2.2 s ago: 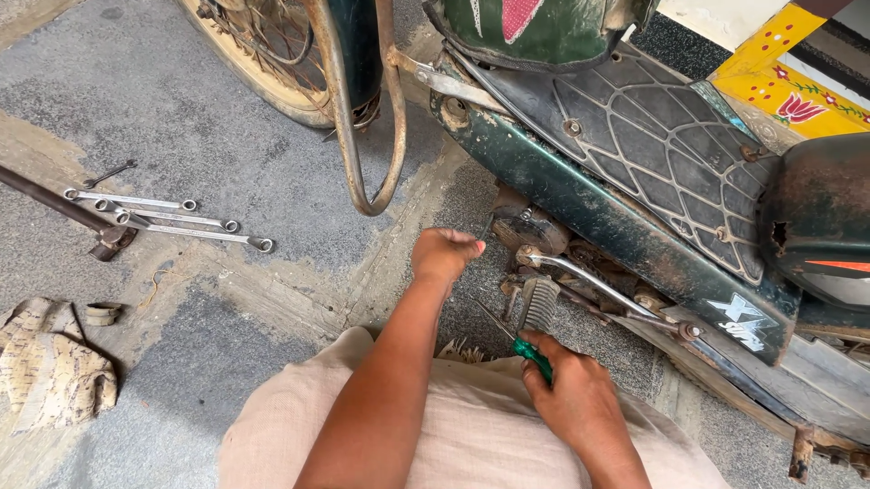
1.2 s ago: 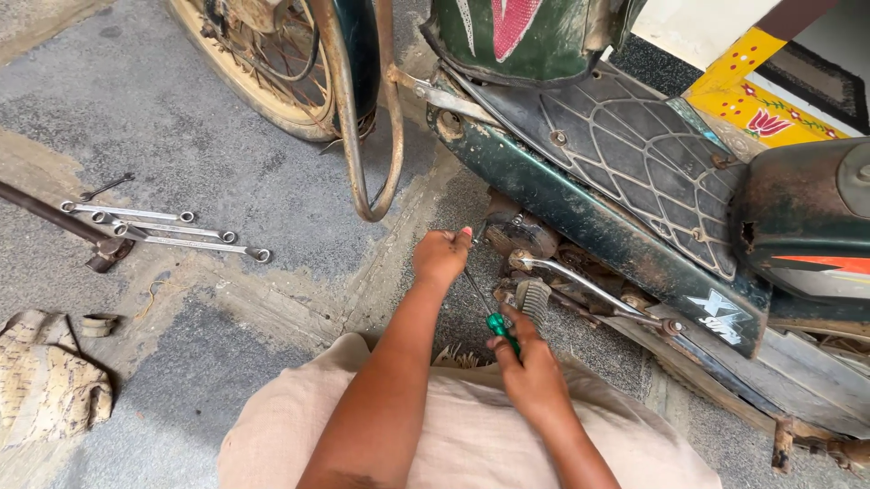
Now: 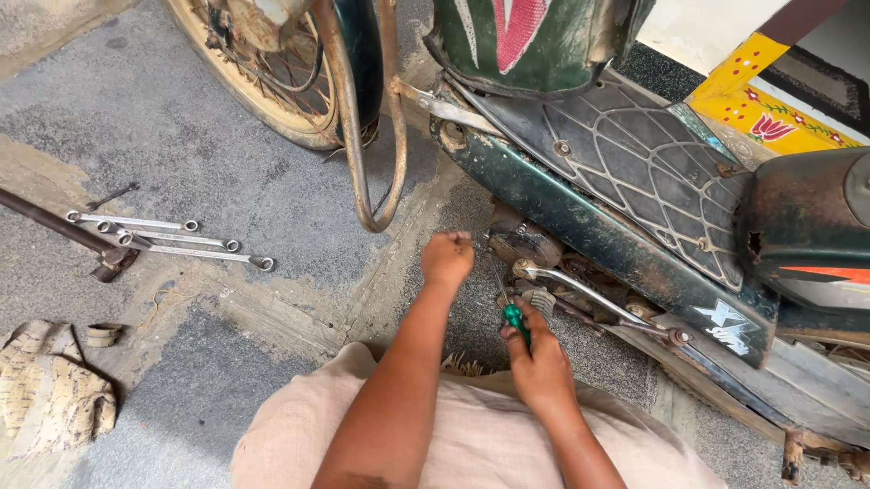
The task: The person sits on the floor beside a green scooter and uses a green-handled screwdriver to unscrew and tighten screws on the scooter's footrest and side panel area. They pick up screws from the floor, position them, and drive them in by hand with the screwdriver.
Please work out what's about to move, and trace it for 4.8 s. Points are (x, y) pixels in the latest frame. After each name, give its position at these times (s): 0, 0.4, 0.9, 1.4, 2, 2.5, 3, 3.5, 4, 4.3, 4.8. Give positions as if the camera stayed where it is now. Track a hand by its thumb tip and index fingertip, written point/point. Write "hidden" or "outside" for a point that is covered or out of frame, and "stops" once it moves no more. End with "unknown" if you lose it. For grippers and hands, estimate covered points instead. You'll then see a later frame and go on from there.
green-handled screwdriver: (510, 310) (505, 313) (500, 308) (485, 293) (480, 295) (480, 295) (480, 295) (475, 302) (475, 304) (473, 299) (471, 297)
left hand: (466, 236)/(467, 236) (481, 225)/(489, 223) (496, 220)/(496, 227) (481, 272)/(475, 291) (485, 276)/(481, 283) (485, 274)/(480, 284) (483, 278)/(476, 284) (482, 277)/(473, 285) (486, 275)/(472, 284) (483, 276)/(471, 278) (476, 278)/(465, 305)
right hand: (510, 331)/(519, 301) (508, 331)/(515, 300) (502, 325)/(509, 294) (486, 311)/(494, 287) (471, 317)/(479, 294) (472, 316)/(483, 291) (471, 319)/(482, 292) (461, 328)/(472, 301) (457, 347)/(489, 314) (453, 343)/(472, 323) (454, 324)/(453, 315)

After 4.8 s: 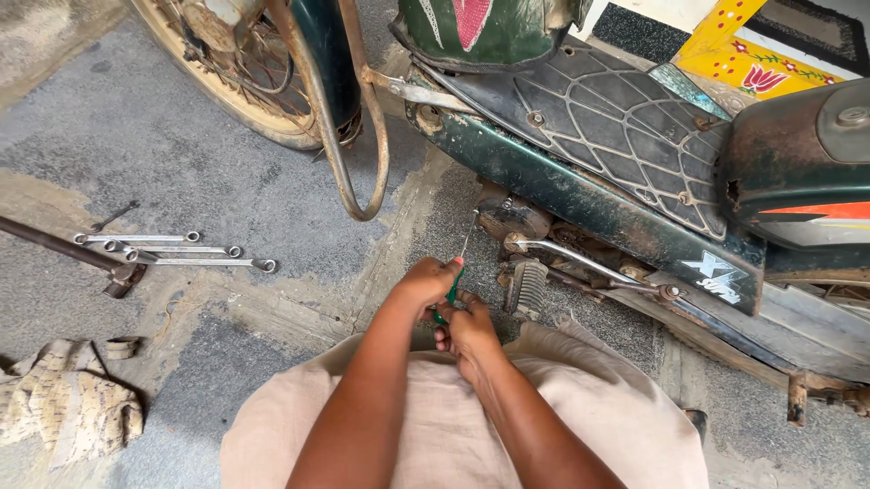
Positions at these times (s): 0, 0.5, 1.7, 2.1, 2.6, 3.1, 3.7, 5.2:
left hand: (459, 260)/(451, 287) (467, 273)/(447, 288) (477, 264)/(467, 284) (483, 272)/(463, 272) (478, 269)/(463, 278) (470, 259)/(466, 280) (475, 260)/(472, 277) (478, 269)/(464, 277)
right hand: (439, 306)/(439, 297) (433, 309)/(458, 303) (446, 301)/(441, 314) (441, 306)/(458, 318) (450, 302)/(462, 305) (452, 303)/(445, 310) (456, 298)/(450, 301) (450, 303)/(459, 300)

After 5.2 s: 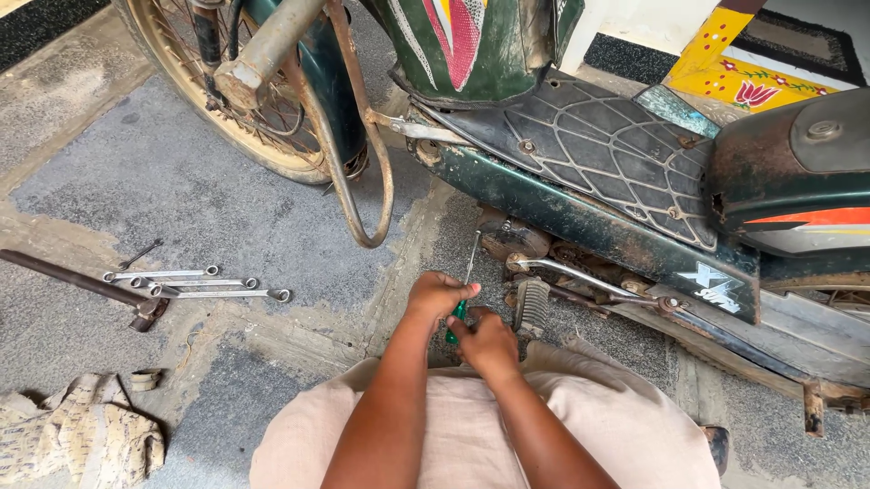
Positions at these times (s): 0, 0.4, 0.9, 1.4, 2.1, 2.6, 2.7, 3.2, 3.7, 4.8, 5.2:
left hand: (477, 286)/(465, 294) (471, 276)/(462, 295) (478, 283)/(464, 294) (480, 290)/(460, 286) (481, 288)/(465, 296) (479, 285)/(470, 299) (483, 289)/(467, 298) (475, 280)/(471, 294) (482, 284)/(470, 298) (473, 292)/(461, 299) (453, 271)/(439, 290)
right hand: (449, 320)/(459, 317) (454, 325)/(451, 327) (451, 326)/(461, 318) (445, 329)/(473, 315) (446, 334)/(470, 329) (450, 326)/(469, 322) (445, 333)/(470, 326) (448, 324)/(454, 329) (452, 318)/(449, 334) (462, 300)/(450, 314) (459, 291)/(448, 312)

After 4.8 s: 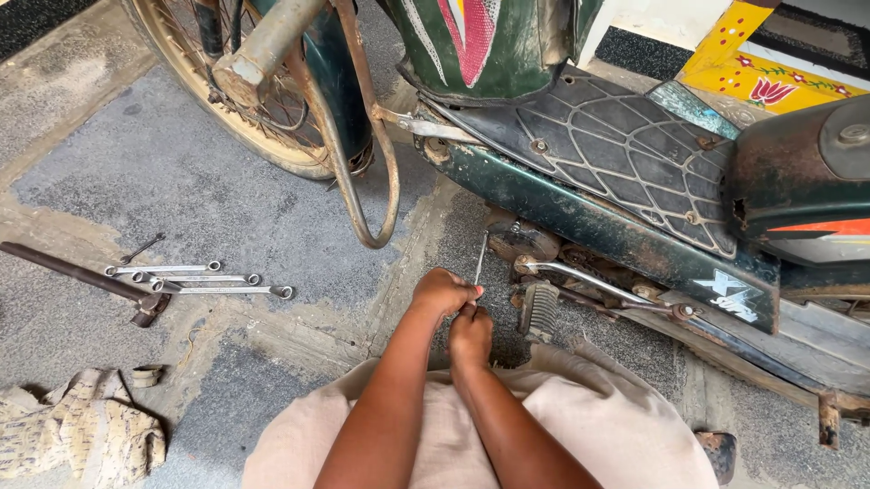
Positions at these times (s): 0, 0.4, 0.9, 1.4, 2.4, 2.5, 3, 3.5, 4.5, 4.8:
left hand: (482, 290)/(469, 296) (462, 268)/(448, 287) (446, 269)/(442, 285) (455, 272)/(447, 289) (438, 274)/(433, 285) (440, 274)/(434, 286) (458, 268)/(455, 285) (446, 270)/(444, 284) stops
right hand: (471, 298)/(458, 311) (468, 288)/(456, 309) (469, 283)/(456, 301) (465, 286)/(475, 296) (472, 273)/(452, 286) (467, 278)/(460, 286) (462, 293)/(481, 281) (457, 277)/(466, 282) (460, 287)/(476, 277) (462, 282)/(473, 278)

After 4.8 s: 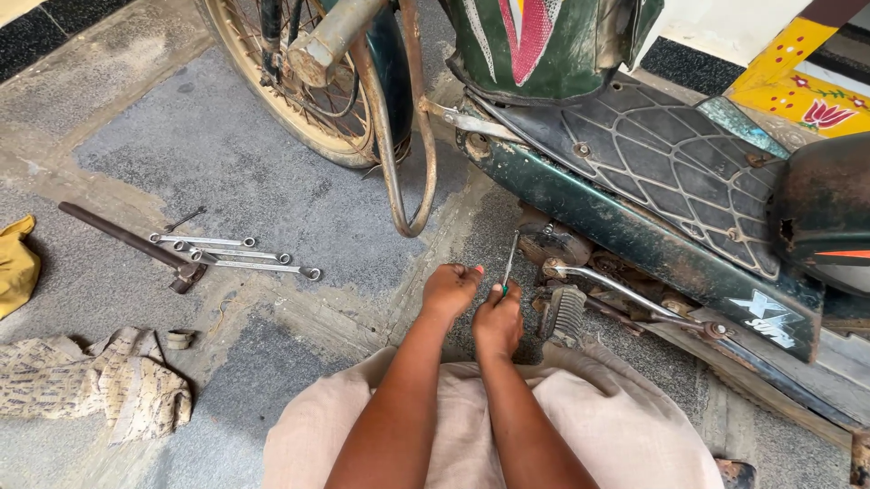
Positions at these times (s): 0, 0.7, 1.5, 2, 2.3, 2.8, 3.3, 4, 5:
green-handled screwdriver: (504, 285) (506, 287) (540, 284) (528, 284) (532, 285) (533, 292) (532, 289) (535, 292) (545, 299)
left hand: (481, 270)/(476, 283) (473, 267)/(469, 277) (495, 266)/(489, 276) (498, 268)/(492, 278) (514, 267)/(508, 281) (543, 281)/(536, 298) (549, 289)/(526, 291) (537, 279)/(534, 302) (566, 303)/(532, 293)
right hand: (498, 286)/(508, 283) (511, 275)/(495, 276) (535, 283)/(529, 280) (540, 277)/(521, 274) (550, 279)/(522, 281) (551, 291)/(533, 292) (515, 300)/(529, 300) (548, 295)/(545, 299) (518, 340)/(530, 335)

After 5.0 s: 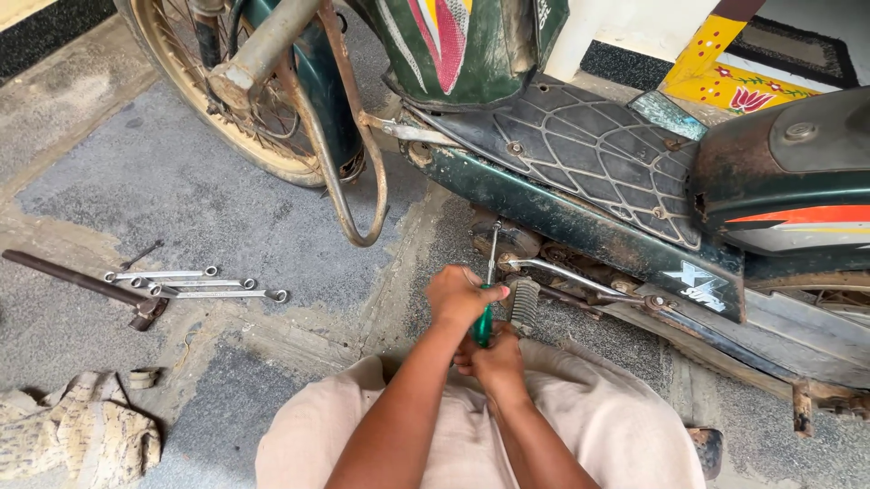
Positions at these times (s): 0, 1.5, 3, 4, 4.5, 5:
green-handled screwdriver: (487, 292) (471, 289) (471, 288) (471, 289) (470, 285) (482, 282)
left hand: (506, 294)/(476, 288) (490, 273)/(464, 294) (488, 288)/(458, 305) (489, 286)/(455, 300) (486, 274)/(462, 291) (491, 269)/(476, 300)
right hand: (465, 333)/(477, 328) (465, 309)/(454, 313) (444, 332)/(474, 314) (449, 330)/(469, 314) (457, 315)/(456, 304) (467, 312)/(469, 306)

